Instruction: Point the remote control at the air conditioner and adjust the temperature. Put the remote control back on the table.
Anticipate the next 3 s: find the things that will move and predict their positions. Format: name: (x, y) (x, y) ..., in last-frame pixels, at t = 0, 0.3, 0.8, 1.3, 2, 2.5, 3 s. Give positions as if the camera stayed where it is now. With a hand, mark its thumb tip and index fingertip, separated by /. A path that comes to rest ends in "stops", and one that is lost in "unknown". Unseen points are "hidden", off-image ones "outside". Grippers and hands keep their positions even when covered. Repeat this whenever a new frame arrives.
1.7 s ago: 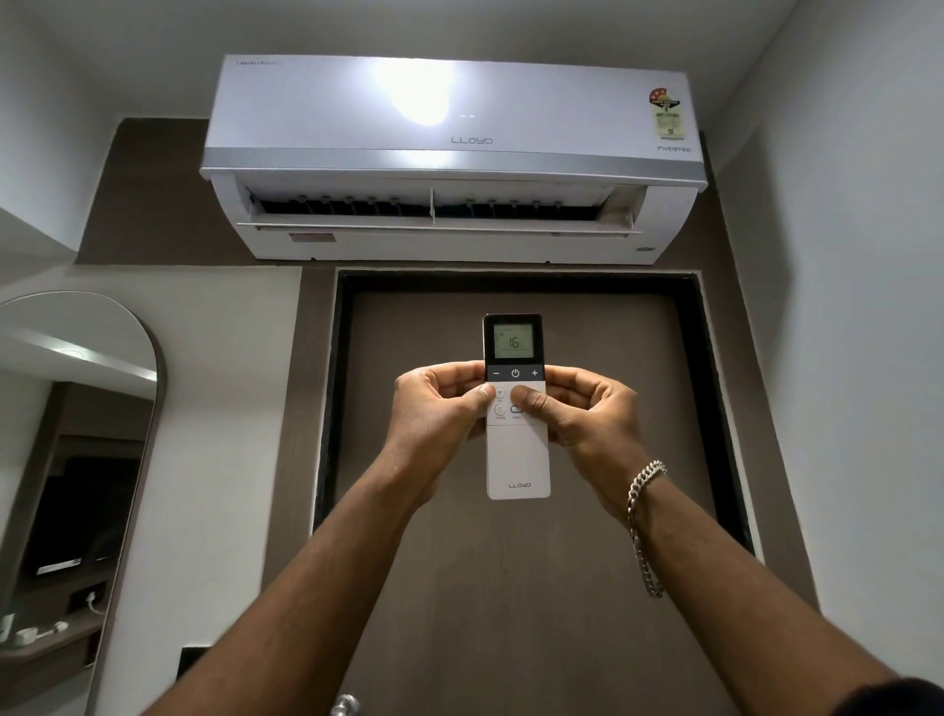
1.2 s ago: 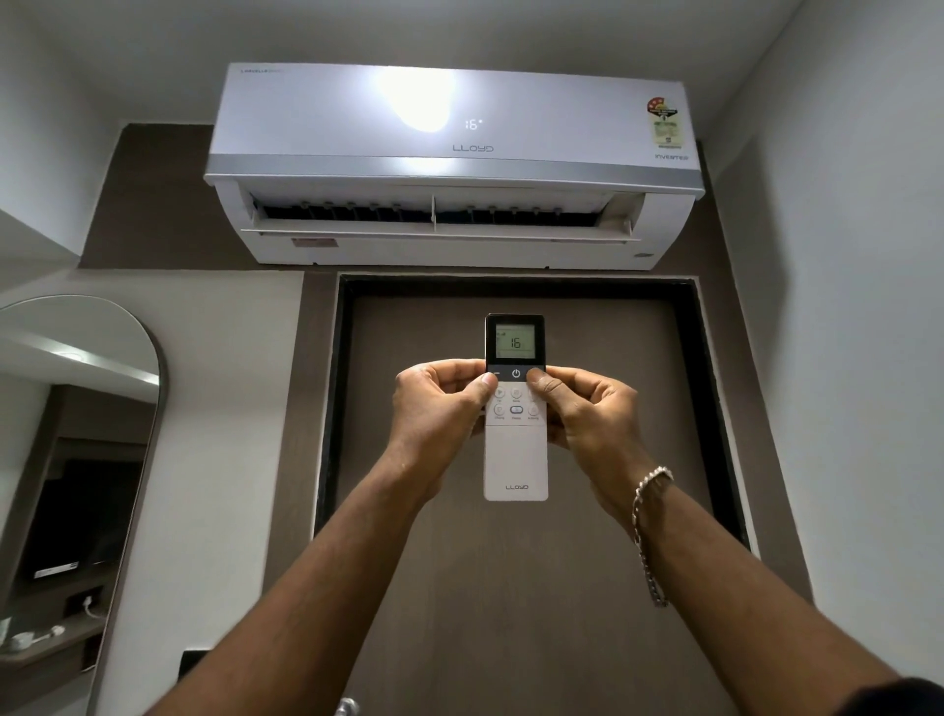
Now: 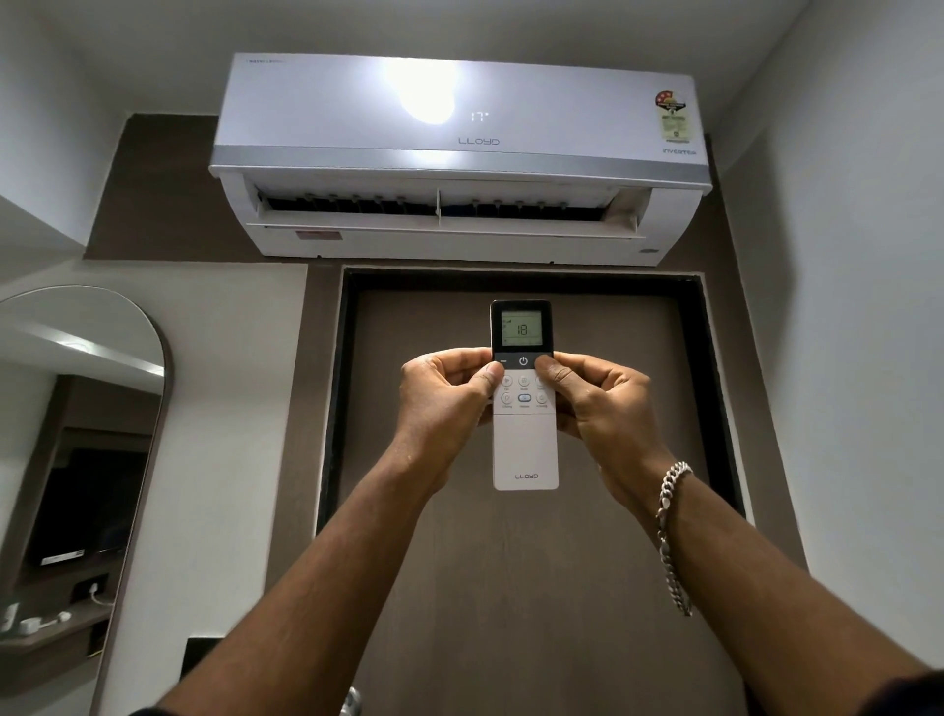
white and black air conditioner remote: (524, 396) (520, 394) (521, 397) (541, 439) outside hidden hidden
left hand: (500, 361)/(498, 353) (496, 360)/(496, 351) (496, 365)/(496, 356) (517, 409)/(517, 398) outside unknown
right hand: (543, 362)/(536, 356) (540, 360)/(533, 355) (540, 366)/(536, 364) (559, 411)/(555, 405) outside unknown

